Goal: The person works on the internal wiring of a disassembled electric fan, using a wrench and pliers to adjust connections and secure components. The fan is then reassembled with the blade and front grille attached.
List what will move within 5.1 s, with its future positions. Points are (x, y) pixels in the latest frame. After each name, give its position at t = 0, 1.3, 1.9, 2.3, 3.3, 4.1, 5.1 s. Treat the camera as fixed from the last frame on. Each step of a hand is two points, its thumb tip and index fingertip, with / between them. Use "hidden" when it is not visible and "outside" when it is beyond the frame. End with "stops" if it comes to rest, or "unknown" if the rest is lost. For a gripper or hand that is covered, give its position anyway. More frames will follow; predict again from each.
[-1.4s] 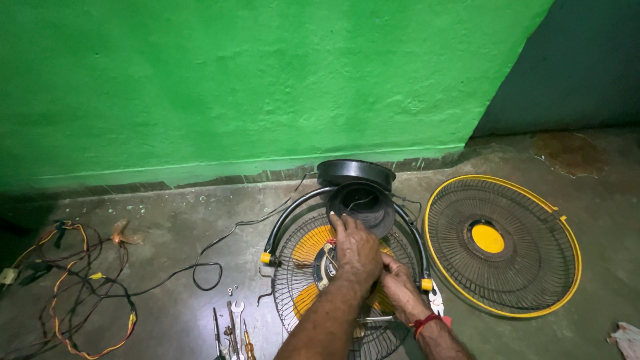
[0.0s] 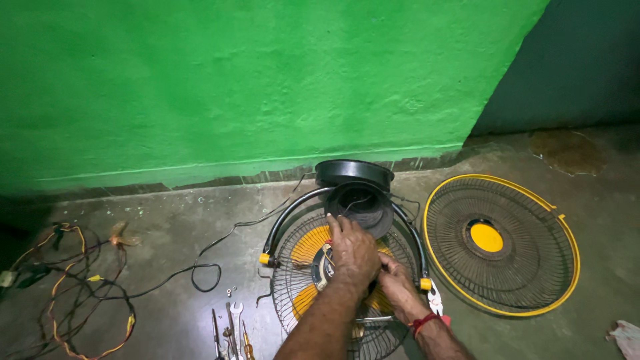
left hand: (375, 251)/(358, 232) (346, 241)/(345, 233) (331, 312)/(319, 272) (335, 319)/(322, 278) stops
right hand: (371, 271)/(362, 254) (372, 269)/(365, 252) (345, 270)/(343, 264) (336, 278)/(336, 272) (330, 282)/(322, 269) (330, 282)/(323, 270) (333, 287)/(321, 267)

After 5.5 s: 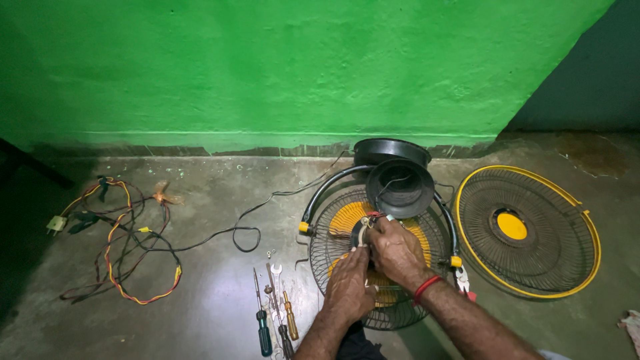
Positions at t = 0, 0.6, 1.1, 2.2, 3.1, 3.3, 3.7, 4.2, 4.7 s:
right hand: (374, 251)/(367, 236) (396, 242)/(392, 228) (399, 263)/(406, 239) (396, 266)/(406, 237) (401, 268)/(407, 238) stops

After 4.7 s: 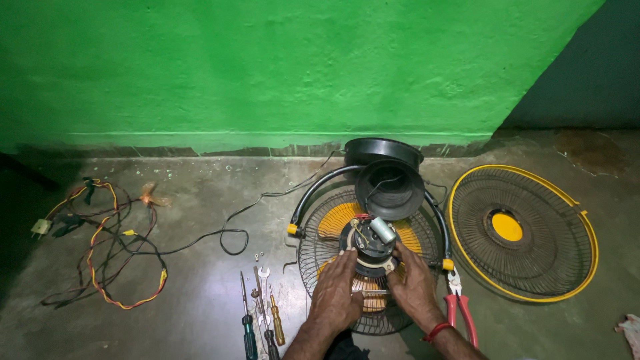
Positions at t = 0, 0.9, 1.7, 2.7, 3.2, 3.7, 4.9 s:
left hand: (358, 296)/(349, 250) (359, 293)/(350, 248) (358, 294)/(349, 249) (359, 294)/(349, 248) (361, 253)/(358, 237) (362, 251)/(356, 235) (362, 251)/(360, 239)
right hand: (392, 273)/(397, 242) (392, 271)/(400, 241) (391, 272)/(400, 241) (393, 271)/(400, 240) (401, 233)/(401, 225) (388, 231)/(388, 226) (393, 230)/(387, 218)

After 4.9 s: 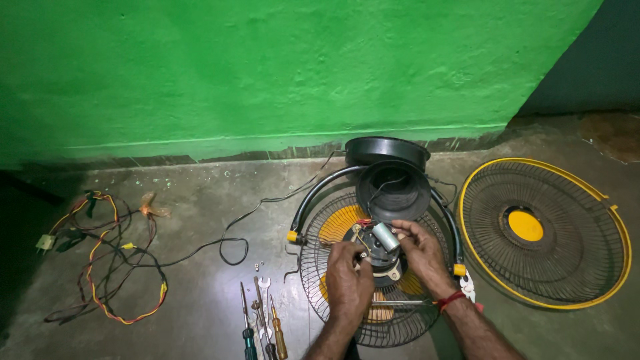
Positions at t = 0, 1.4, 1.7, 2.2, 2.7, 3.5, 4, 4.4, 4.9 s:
silver ring wrench: (392, 302) (392, 302) (392, 302) (380, 297) (304, 289) (285, 295) (291, 308) stops
left hand: (364, 262)/(362, 250) (369, 262)/(357, 245) (331, 269)/(318, 252) (334, 286)/(323, 266) (297, 273)/(301, 269) (282, 285)/(279, 281) (283, 279)/(291, 270) (289, 275)/(292, 271) (275, 271)/(274, 265)
right hand: (399, 236)/(393, 224) (397, 235)/(391, 226) (406, 250)/(406, 247) (397, 297)/(396, 292) (309, 287)/(307, 284) (359, 293)/(356, 285) (417, 287)/(417, 282) (384, 299)/(382, 290) (404, 294)/(403, 286)

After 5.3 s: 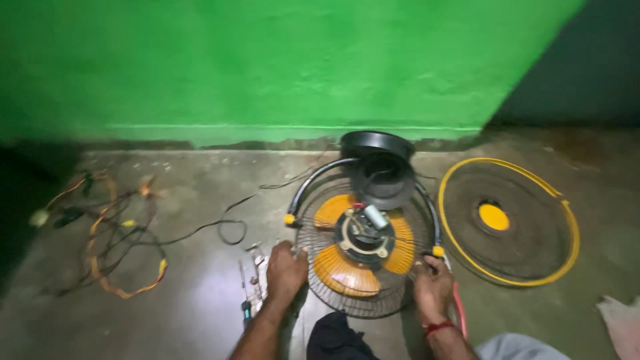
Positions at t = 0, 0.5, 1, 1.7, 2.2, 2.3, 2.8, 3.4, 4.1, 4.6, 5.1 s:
black table fan with yellow blades: (365, 230) (370, 233) (367, 232) (369, 237) (370, 243) (369, 241) (372, 223) (377, 202) (381, 190) (377, 180) (377, 182)
left hand: (302, 250)/(289, 244) (314, 247)/(296, 249) (308, 241)/(294, 249) (296, 221)/(286, 215) (291, 225)/(294, 219) (288, 228)/(292, 222) (275, 215)/(279, 208) (269, 190)/(276, 196) (279, 161)/(277, 168) (297, 207)/(265, 167) (295, 204)/(269, 176)
right hand: (419, 263)/(427, 258) (424, 266)/(421, 265) (426, 266)/(426, 271) (446, 255)/(444, 255) (448, 258)/(444, 254) (448, 254)/(444, 251) (460, 236)/(456, 233) (483, 178)/(474, 184) (478, 180)/(471, 194) (458, 191)/(466, 159) (462, 198)/(478, 165)

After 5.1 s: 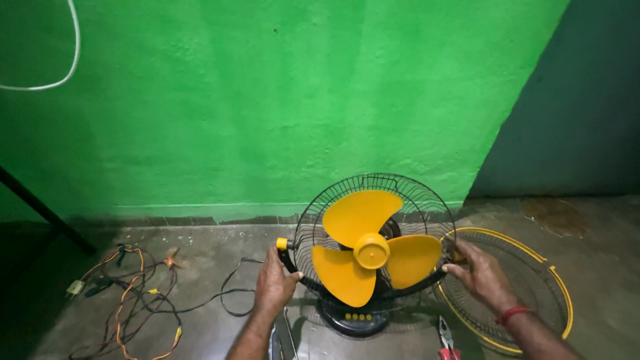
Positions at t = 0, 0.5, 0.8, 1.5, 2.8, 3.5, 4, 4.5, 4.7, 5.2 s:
black table fan with yellow blades: (368, 254) (368, 255) (368, 252) (374, 255) (380, 253) (376, 254) (368, 271) stops
left hand: (301, 275)/(280, 250) (299, 269)/(280, 250) (305, 267)/(278, 248) (382, 232)/(368, 182) (414, 305)/(415, 275) (376, 271)/(366, 234) (330, 300)/(321, 280) (338, 326)/(334, 319) (366, 348)/(361, 344) (278, 339)/(272, 334)
right hand: (444, 267)/(453, 239) (442, 274)/(454, 256) (441, 275)/(450, 256) (442, 278)/(453, 263) (445, 279)/(452, 263) (443, 279)/(454, 269) (447, 279)/(456, 258) (452, 293)/(453, 289) (457, 318)/(456, 315) (332, 359)/(330, 357)

